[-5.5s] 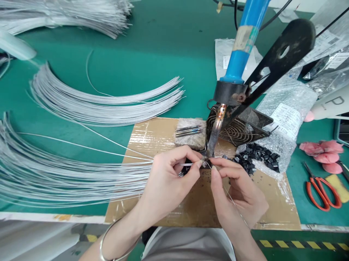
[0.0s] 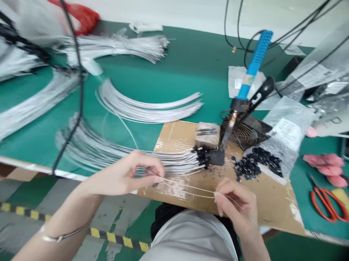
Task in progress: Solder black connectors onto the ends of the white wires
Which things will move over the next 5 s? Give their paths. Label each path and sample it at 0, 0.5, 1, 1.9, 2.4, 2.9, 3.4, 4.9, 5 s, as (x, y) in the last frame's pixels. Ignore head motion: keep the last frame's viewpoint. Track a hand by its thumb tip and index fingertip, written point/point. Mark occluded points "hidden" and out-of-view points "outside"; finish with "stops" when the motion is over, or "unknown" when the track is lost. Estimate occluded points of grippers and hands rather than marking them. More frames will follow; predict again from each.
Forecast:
thin solder wire: (240, 207) hidden hidden (241, 207) (281, 199) (240, 202) (241, 212) (236, 195) (237, 196)
pair of white wires: (139, 151) (161, 146) (160, 151) (150, 155) (144, 155) (148, 158) stops
left hand: (129, 176)/(127, 184) (179, 187)/(182, 186) (180, 188)/(176, 190) (177, 183)/(176, 192) (169, 183)/(165, 190) (173, 181)/(170, 187) (173, 185)/(170, 192) (172, 180)/(172, 186) (171, 180)/(172, 187)

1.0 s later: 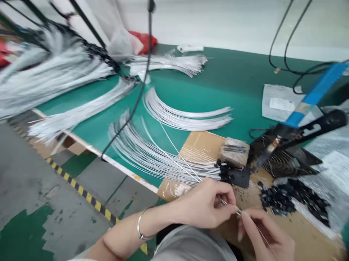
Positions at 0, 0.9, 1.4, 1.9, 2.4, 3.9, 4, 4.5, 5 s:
thin solder wire: hidden (284, 260) outside (283, 254) outside (279, 243) (280, 245) (285, 252) (278, 255)
pair of white wires: (183, 164) (172, 166) (167, 164) (170, 168) (171, 168) (172, 170) (172, 170) (167, 170) (170, 171)
left hand: (201, 210)/(197, 212) (198, 203)/(196, 213) (189, 200)/(185, 208) (194, 199)/(190, 206) (194, 204)/(190, 211) (193, 198)/(193, 205) (191, 198)/(192, 206) (188, 203)/(184, 213) (190, 203)/(190, 213)

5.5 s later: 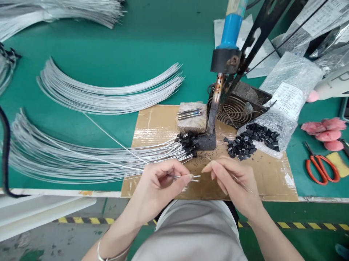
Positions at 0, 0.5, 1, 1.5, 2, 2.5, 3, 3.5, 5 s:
thin solder wire: (237, 179) (232, 182) (233, 183) (235, 178) (232, 180) (231, 182) (231, 179) (234, 183) (237, 178)
left hand: (156, 173)/(155, 182) (156, 171)/(155, 180) (156, 172)/(157, 179) (159, 172)/(159, 182) (160, 170)/(162, 177) (163, 169)/(164, 175) (159, 164)/(160, 170) (160, 164)/(163, 169) (160, 168)/(163, 176)
right hand: (179, 159)/(172, 174) (167, 173)/(165, 175) (170, 170)/(167, 176) (172, 170)/(170, 177) (174, 167)/(172, 171) (174, 168)/(172, 174) (177, 165)/(172, 162) (171, 167)/(169, 167) (183, 166)/(175, 167)

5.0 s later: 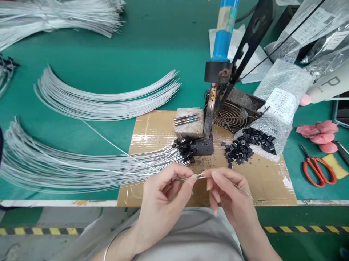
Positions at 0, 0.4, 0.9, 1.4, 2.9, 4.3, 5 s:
thin solder wire: (233, 183) (230, 186) (232, 185) (230, 185) (226, 187) (234, 185) (262, 195)
left hand: (158, 174)/(160, 182) (159, 173)/(160, 182) (159, 176)/(161, 184) (158, 175)/(160, 182) (164, 172)/(164, 182) (164, 170)/(163, 179) (159, 167)/(163, 171)
right hand: (180, 172)/(173, 173) (173, 178)/(171, 178) (175, 177)/(172, 182) (174, 177)/(171, 178) (175, 172)/(173, 178) (178, 172)/(175, 174) (197, 163)/(198, 165)

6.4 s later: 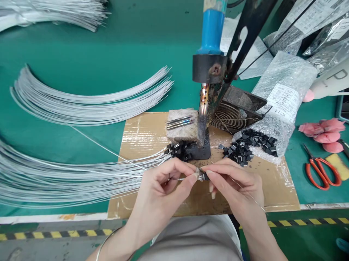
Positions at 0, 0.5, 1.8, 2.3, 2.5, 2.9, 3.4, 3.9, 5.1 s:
thin solder wire: (245, 191) (241, 193) (226, 178) stops
pair of white wires: (118, 165) (119, 162) (118, 152) stops
small black connector: (203, 176) (201, 173) (197, 151) stops
left hand: (162, 172)/(162, 180) (163, 169)/(162, 177) (161, 151)/(162, 157) (161, 148)/(163, 153) stops
right hand: (174, 170)/(169, 170) (174, 169)/(166, 165) (181, 164)/(184, 173) (181, 163)/(184, 172) stops

